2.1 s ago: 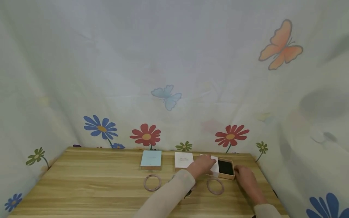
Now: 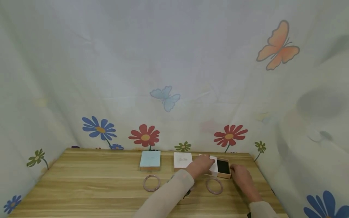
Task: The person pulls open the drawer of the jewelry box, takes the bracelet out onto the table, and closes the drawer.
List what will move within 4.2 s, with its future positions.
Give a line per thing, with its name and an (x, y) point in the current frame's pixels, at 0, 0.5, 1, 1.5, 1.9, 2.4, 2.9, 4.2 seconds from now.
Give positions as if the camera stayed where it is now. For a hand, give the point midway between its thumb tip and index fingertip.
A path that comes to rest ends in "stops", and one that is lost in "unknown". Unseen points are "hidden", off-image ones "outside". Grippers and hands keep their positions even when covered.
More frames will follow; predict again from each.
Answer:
pale pink jewelry box with sliding drawer: (215, 167) (214, 166) (213, 166) (213, 165) (211, 166) (210, 165) (210, 165) (208, 163)
right hand: (226, 168) (224, 168) (221, 168) (220, 168) (215, 167) (213, 167) (213, 168) (216, 173)

